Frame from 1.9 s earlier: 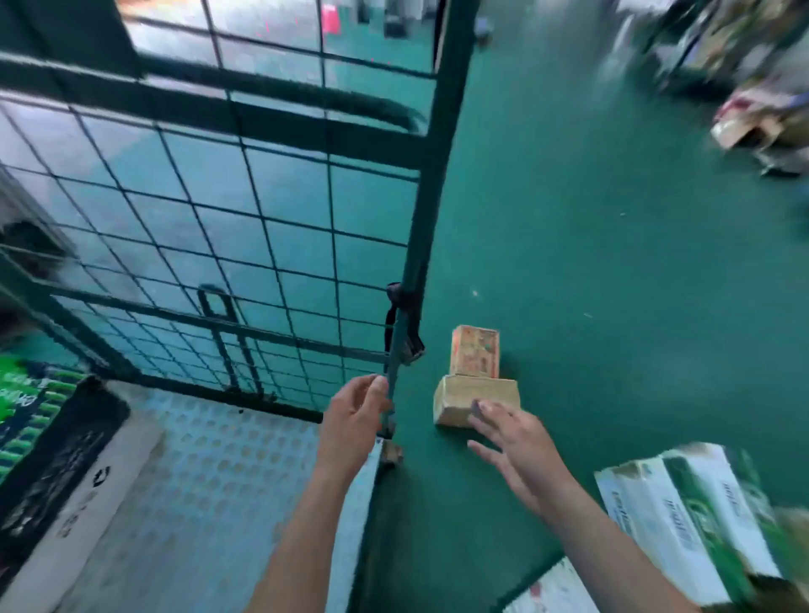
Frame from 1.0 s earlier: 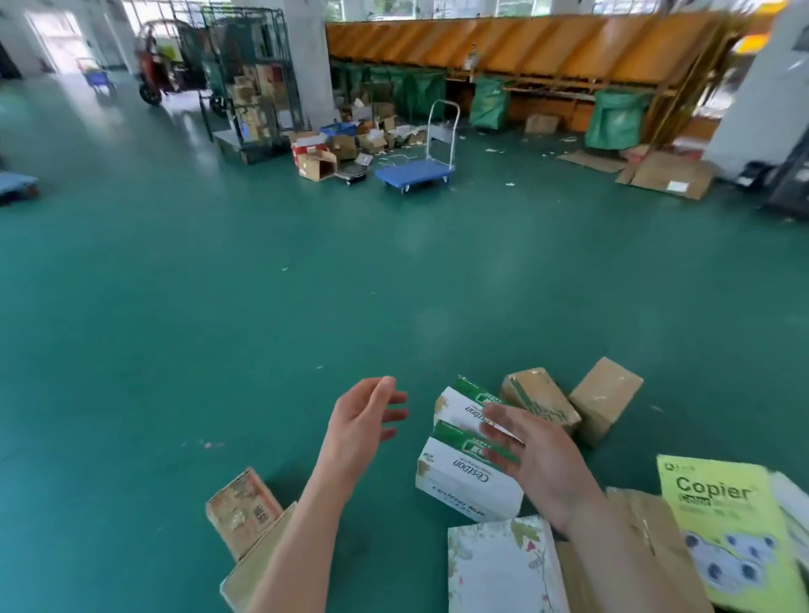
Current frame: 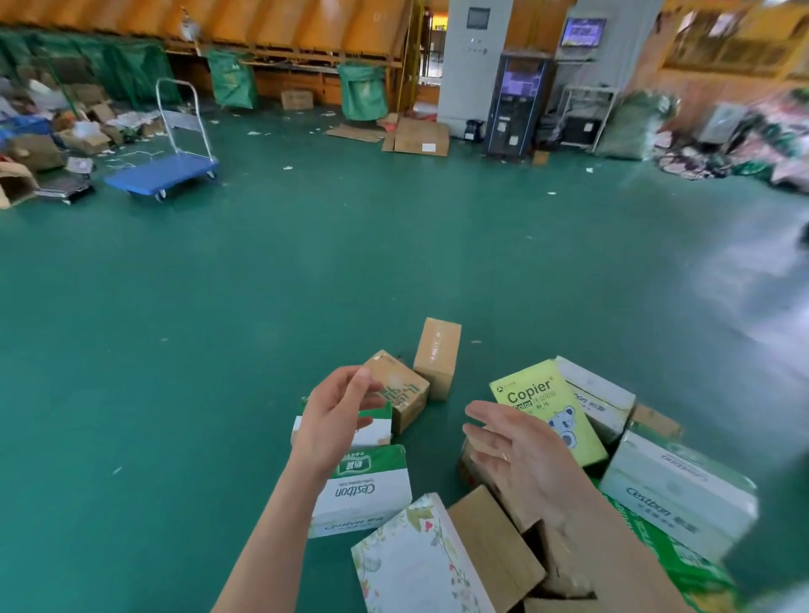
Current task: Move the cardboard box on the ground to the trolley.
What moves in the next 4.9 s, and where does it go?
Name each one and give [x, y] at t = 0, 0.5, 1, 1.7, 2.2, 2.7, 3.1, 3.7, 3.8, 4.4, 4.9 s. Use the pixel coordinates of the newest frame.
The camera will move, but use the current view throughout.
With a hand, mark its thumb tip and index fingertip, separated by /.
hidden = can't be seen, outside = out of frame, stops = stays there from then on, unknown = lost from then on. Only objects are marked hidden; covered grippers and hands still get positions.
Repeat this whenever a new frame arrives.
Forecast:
green and white Cestbon water carton: [360, 489] [360, 489] [360, 489] [353, 497] [352, 498] [376, 464] [485, 513] outside outside hidden hidden
left hand: [361, 371]/[379, 378] [363, 387]/[375, 393] [341, 409]/[345, 413] [317, 462]/[299, 462] [308, 462]/[297, 471] [338, 414]/[317, 421] [448, 445]/[421, 437] outside outside unknown
right hand: [491, 413]/[472, 404] [460, 413]/[445, 411] [389, 426]/[382, 431] [392, 462]/[397, 463] [388, 454]/[394, 460] [435, 433]/[437, 430] [574, 531]/[592, 539] outside unknown

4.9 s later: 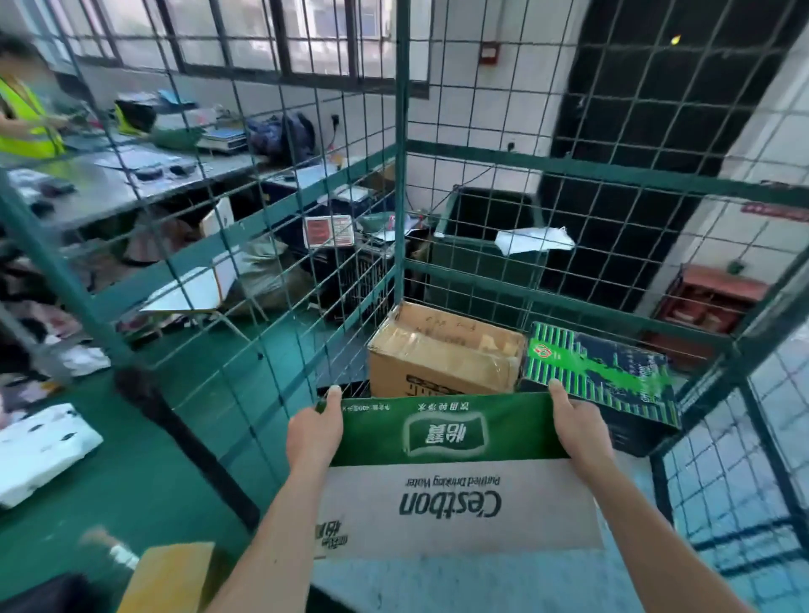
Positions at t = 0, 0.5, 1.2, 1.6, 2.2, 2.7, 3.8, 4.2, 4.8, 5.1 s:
green and white Cestbon water carton: [449, 473] [521, 404] [524, 382] [533, 396] [598, 430] [638, 412] [533, 366] [635, 406] [683, 394] [696, 387]
left hand: [333, 382]/[321, 408] [445, 360]/[445, 353] [484, 313]/[480, 301] [501, 311]/[495, 303] [534, 338]/[523, 332] [543, 350]/[538, 346] [561, 345]/[527, 332] [621, 371]/[603, 370] [700, 389]/[683, 377] [716, 373]/[703, 351]
right hand: [561, 379]/[556, 424] [622, 386]/[633, 403] [633, 396]/[630, 410] [648, 410]/[637, 422] [699, 446]/[685, 458] [713, 416]/[702, 435] [616, 374]/[615, 389] [703, 411]/[694, 425] [783, 403]/[777, 417] [787, 405]/[790, 407]

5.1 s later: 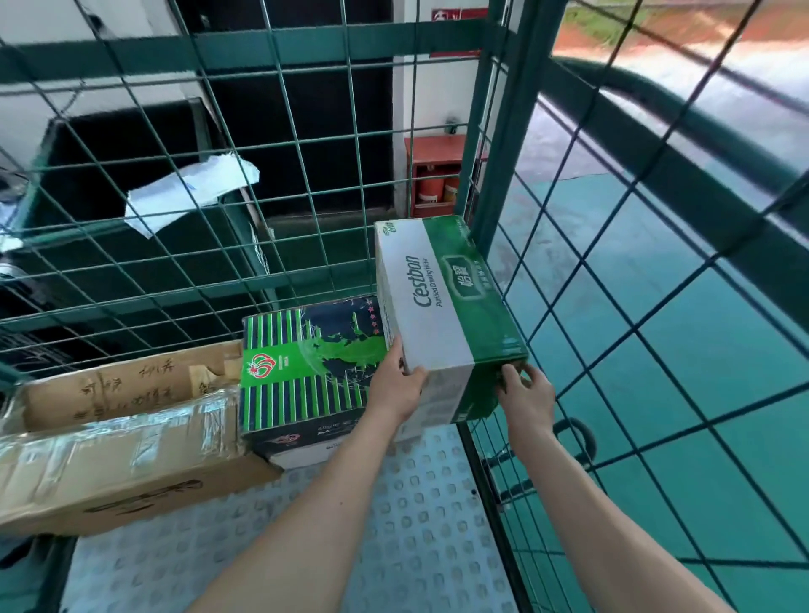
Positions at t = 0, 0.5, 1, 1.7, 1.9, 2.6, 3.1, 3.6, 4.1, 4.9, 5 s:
left hand: [423, 369]/[404, 332] [439, 367]/[407, 329] [448, 415]/[438, 392] unknown
right hand: [506, 367]/[511, 361] [486, 378]/[498, 345] [564, 495]/[565, 461] unknown

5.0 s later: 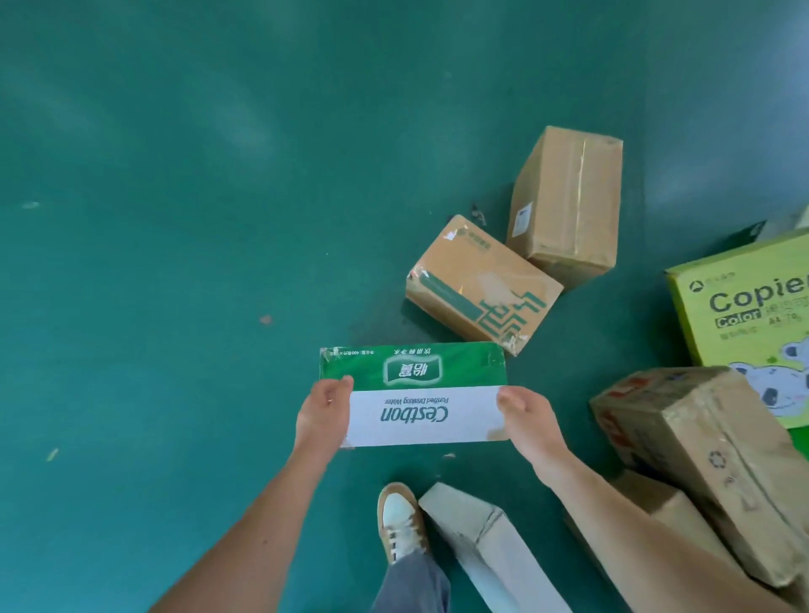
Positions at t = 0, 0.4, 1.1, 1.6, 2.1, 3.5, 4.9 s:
green and white Cestbon water carton with taped corners: [413, 394] [415, 396] [533, 475] hidden hidden hidden hidden
left hand: [348, 376]/[348, 388] [338, 379]/[330, 388] [463, 409]/[395, 391] unknown
right hand: [507, 407]/[499, 418] [492, 389]/[506, 380] outside unknown

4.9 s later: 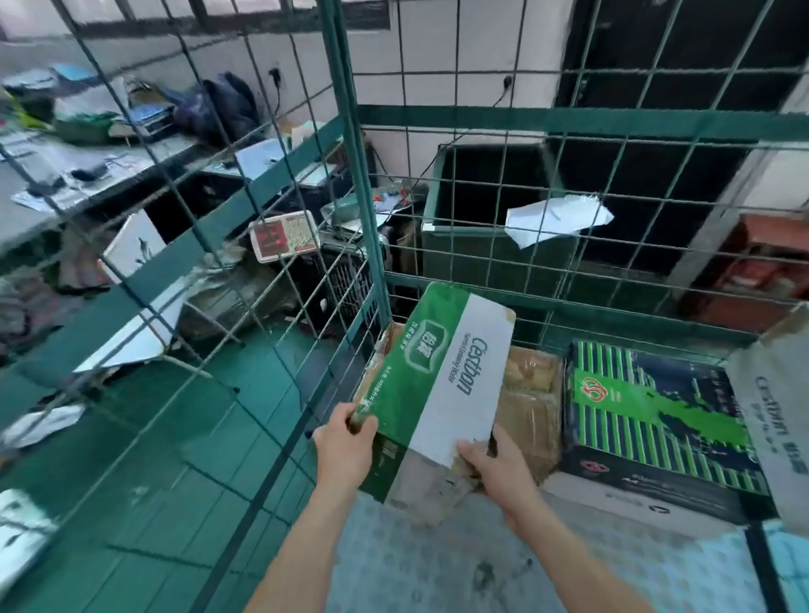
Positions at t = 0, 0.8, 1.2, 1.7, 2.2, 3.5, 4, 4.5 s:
green and white Cestbon water carton with taped corners: [436, 398] [386, 338] [387, 338] [388, 342] [388, 342] hidden hidden hidden
left hand: [365, 411]/[360, 406] [349, 373]/[336, 375] [345, 374]/[339, 378] [337, 396]/[350, 395] [330, 570]/[358, 557] unknown
right hand: [452, 441]/[461, 416] [392, 376]/[412, 342] [391, 379]/[409, 343] [411, 406]/[432, 391] [458, 594]/[450, 560] unknown

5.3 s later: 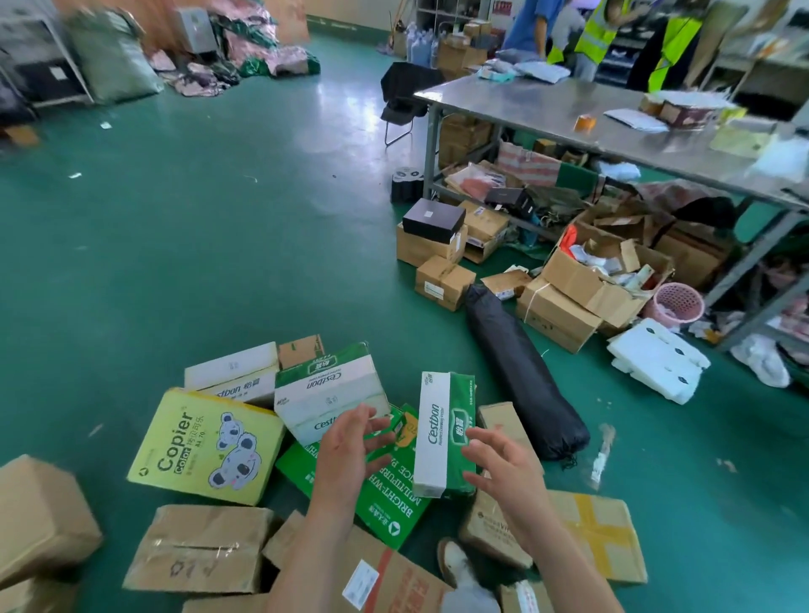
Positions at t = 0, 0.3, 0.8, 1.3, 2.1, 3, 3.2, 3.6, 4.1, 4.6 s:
green and white Cestbon water carton with loose flaps: [444, 432] [444, 432] [444, 432] [445, 432] [364, 483] outside hidden hidden hidden hidden
left hand: [368, 406]/[382, 412] [392, 389]/[403, 395] [406, 418]/[412, 428] [408, 455]/[415, 471] [262, 541]/[273, 551] unknown
right hand: [469, 447]/[462, 436] [467, 404]/[462, 397] [440, 382]/[439, 379] [437, 379]/[442, 375] [379, 403]/[386, 415] outside unknown

